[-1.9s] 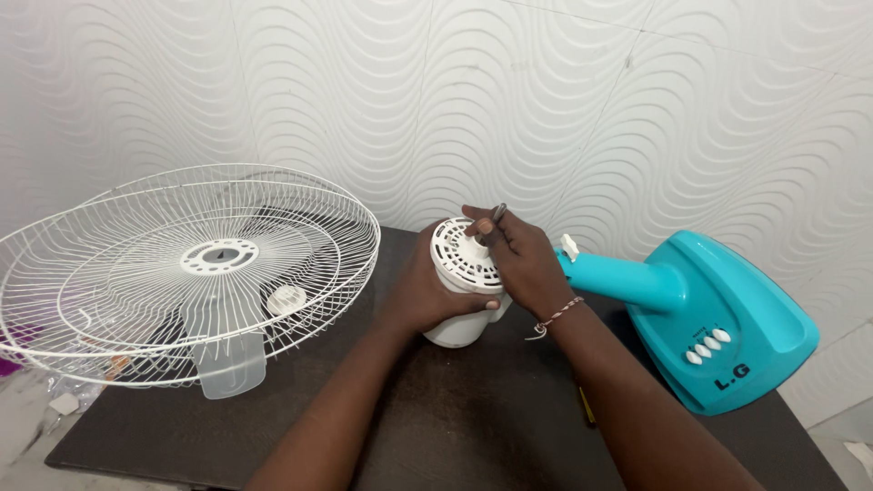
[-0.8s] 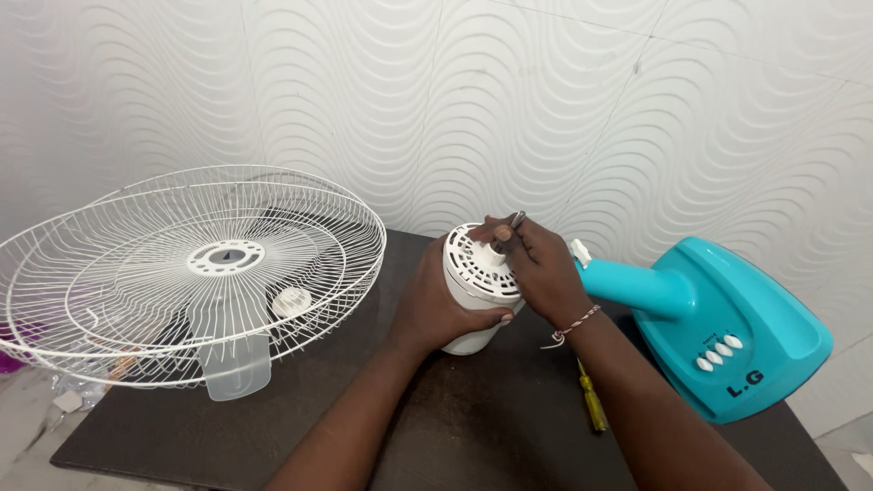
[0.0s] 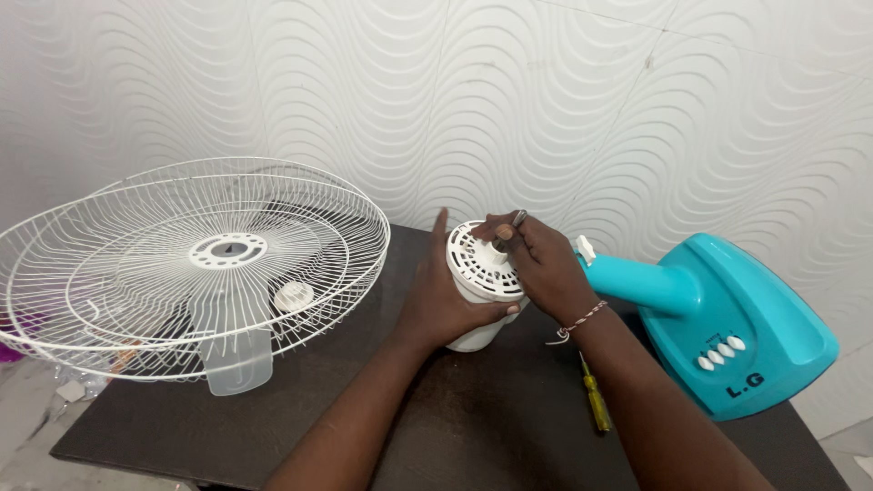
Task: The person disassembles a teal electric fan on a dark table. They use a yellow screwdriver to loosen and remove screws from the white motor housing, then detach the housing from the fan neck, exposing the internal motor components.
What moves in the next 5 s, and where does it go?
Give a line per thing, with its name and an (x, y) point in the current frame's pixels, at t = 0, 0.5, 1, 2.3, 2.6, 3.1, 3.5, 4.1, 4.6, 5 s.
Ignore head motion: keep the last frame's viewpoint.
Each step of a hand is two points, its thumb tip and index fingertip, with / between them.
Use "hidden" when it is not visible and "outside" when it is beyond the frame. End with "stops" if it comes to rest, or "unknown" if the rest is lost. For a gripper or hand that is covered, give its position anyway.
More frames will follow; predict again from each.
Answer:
left hand: (517, 312)/(444, 212) (512, 320)/(463, 227) (509, 313)/(454, 219) (499, 229)/(492, 227) (501, 226)/(492, 226) (504, 228)/(498, 216) (471, 223)/(465, 219) (454, 218)/(467, 240) (451, 217)/(460, 233) (454, 214)/(462, 228)
right hand: (498, 224)/(486, 226) (522, 302)/(526, 225) (511, 328)/(514, 240) (507, 310)/(520, 253) (507, 309)/(518, 250) (504, 307)/(525, 212) (509, 307)/(512, 233) (504, 310)/(498, 237) (506, 308)/(505, 241) (483, 226)/(479, 203)

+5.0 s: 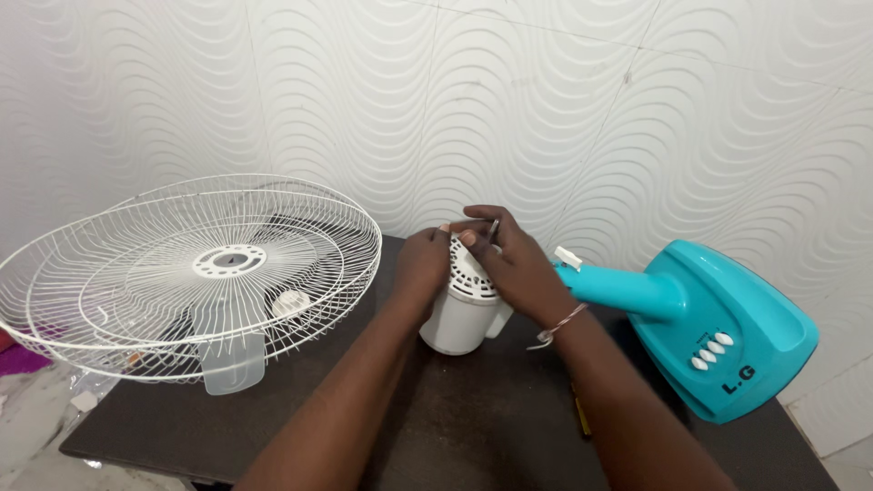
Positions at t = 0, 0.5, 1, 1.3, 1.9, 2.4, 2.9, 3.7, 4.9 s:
left hand: (444, 226)/(454, 240) (450, 243)/(471, 244) (445, 246)/(467, 250) (444, 250)/(472, 245) (427, 245)/(467, 250) (446, 257)/(466, 238) (443, 256)/(464, 240) stops
right hand: (469, 236)/(467, 215) (483, 221)/(479, 247) (484, 220)/(477, 246) (479, 217)/(477, 246) (482, 223)/(481, 255) (550, 215)/(522, 221) (497, 328)/(515, 266) (536, 276)/(529, 263) (518, 259)/(521, 261)

